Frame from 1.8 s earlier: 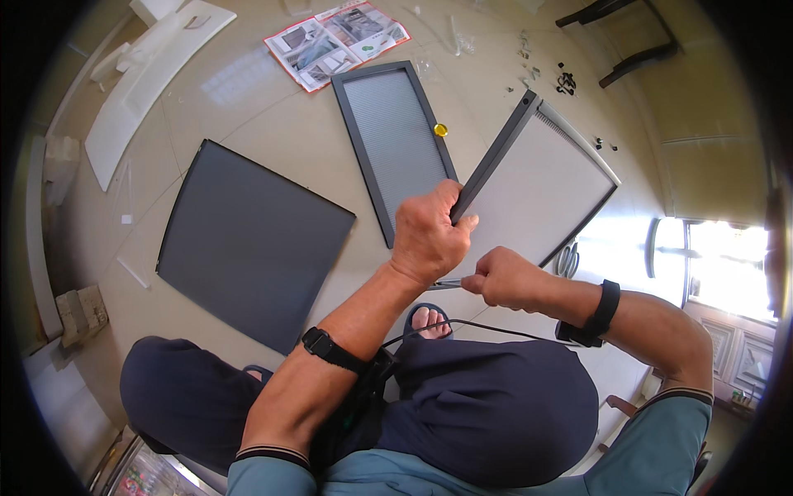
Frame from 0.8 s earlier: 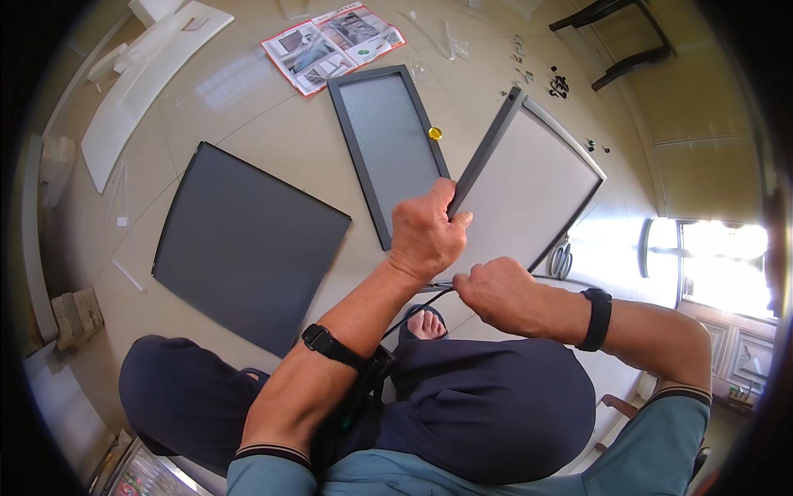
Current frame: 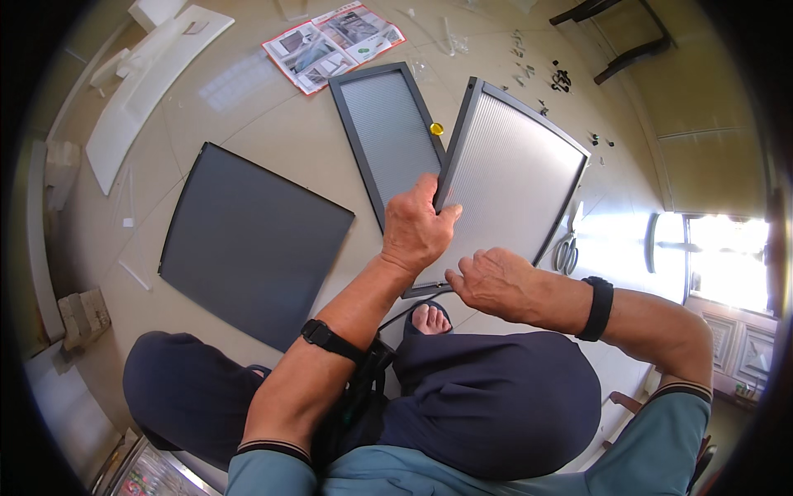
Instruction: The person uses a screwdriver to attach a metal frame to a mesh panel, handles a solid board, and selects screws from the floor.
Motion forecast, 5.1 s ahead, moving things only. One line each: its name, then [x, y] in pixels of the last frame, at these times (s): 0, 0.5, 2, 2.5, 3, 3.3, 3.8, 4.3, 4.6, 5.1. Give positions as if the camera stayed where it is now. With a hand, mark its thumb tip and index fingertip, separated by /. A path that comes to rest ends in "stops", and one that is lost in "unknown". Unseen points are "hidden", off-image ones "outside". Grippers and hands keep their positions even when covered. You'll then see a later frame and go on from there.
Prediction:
gray-framed translucent ribbed panel: [506, 180] [505, 182] [441, 164] [460, 147] [457, 137] [433, 129] [412, 138] stops
red-handled screwdriver: [444, 288] [448, 285] [551, 306] [547, 295] [548, 286] [556, 284] stops
left hand: [454, 205]/[436, 198] [454, 205]/[438, 198] [363, 169]/[349, 168] [378, 163]/[355, 161] [367, 162]/[346, 155] [341, 153]/[325, 149] [323, 163]/[308, 160] stops
right hand: [479, 285]/[477, 277] [478, 290]/[482, 287] [522, 309]/[522, 315] [522, 301]/[522, 304] [520, 296]/[523, 296] [526, 272]/[529, 274] [510, 207]/[509, 195] [507, 205]/[508, 204] [509, 205]/[509, 202] [513, 210]/[515, 209]

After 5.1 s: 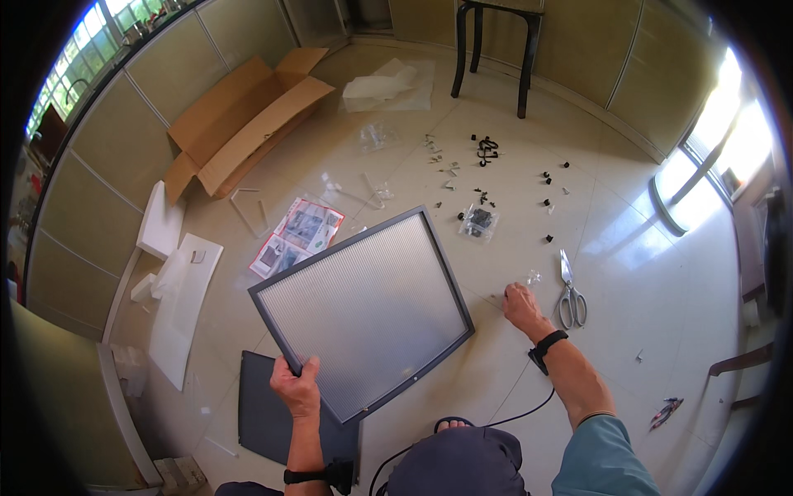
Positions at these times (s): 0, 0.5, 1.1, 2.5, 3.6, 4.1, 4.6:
gray-framed translucent ribbed panel: [365, 312] [366, 312] [373, 312] [390, 310] [387, 309] stops
left hand: [312, 359]/[302, 361] [314, 358]/[303, 360] [318, 355]/[306, 357] [351, 356]/[330, 355] [351, 352]/[334, 355] [346, 350]/[331, 355] [344, 350]/[329, 353]
right hand: [505, 300]/[507, 297] [519, 307]/[519, 305] [485, 337]/[485, 342] [474, 348]/[473, 346] [479, 351]/[471, 343] stops

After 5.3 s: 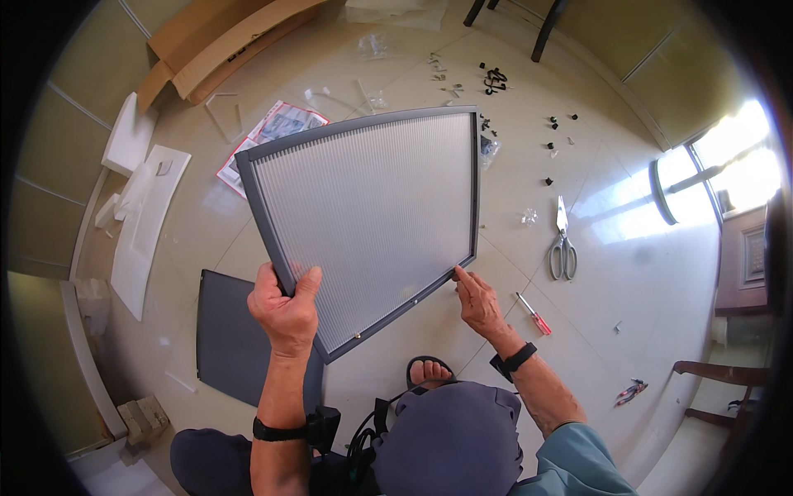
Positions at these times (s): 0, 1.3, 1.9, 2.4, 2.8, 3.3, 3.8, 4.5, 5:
gray-framed translucent ribbed panel: [368, 217] [382, 247] [400, 244] [398, 242] [408, 227] [414, 223] [418, 219] [425, 219] [424, 222]
small silver screw: [455, 269] hidden hidden [487, 306] [482, 299] [477, 301] [477, 300] [479, 299] [484, 292]
left hand: [315, 268]/[297, 271] [307, 268]/[297, 267] [326, 243]/[313, 233] [319, 251]/[306, 246] [329, 247]/[311, 242] [336, 245]/[316, 238] [346, 245]/[320, 237] [349, 246]/[328, 241] [351, 249]/[330, 245]
right hand: [460, 286]/[458, 268] [480, 214]/[467, 231] [490, 236]/[491, 249] [491, 308]/[491, 304] [487, 302]/[487, 297] [481, 305]/[482, 302] [481, 305]/[482, 304] [482, 319]/[481, 296] [481, 317]/[485, 292]

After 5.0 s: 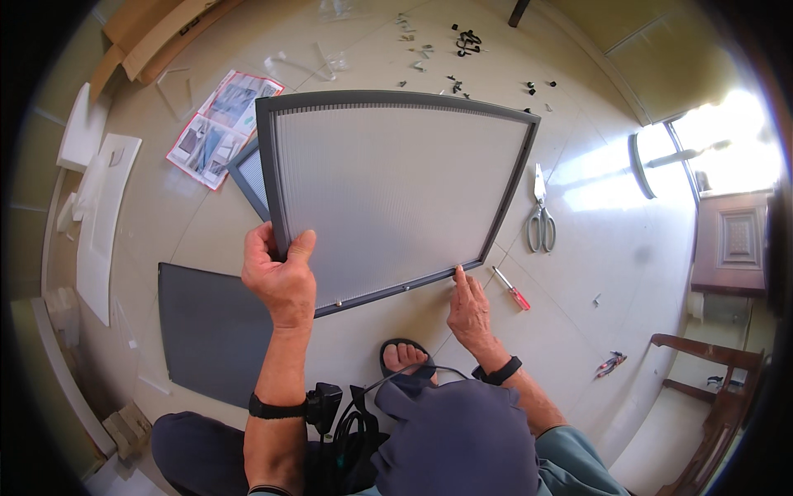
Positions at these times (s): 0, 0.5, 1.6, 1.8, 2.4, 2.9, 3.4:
red-handled screwdriver: [512, 289] [512, 289] [505, 264] [494, 262] [482, 260] stops
right hand: [455, 293]/[459, 266] [456, 293]/[461, 265] [511, 267]/[510, 265] [501, 256]/[504, 260] [490, 254]/[494, 259] stops

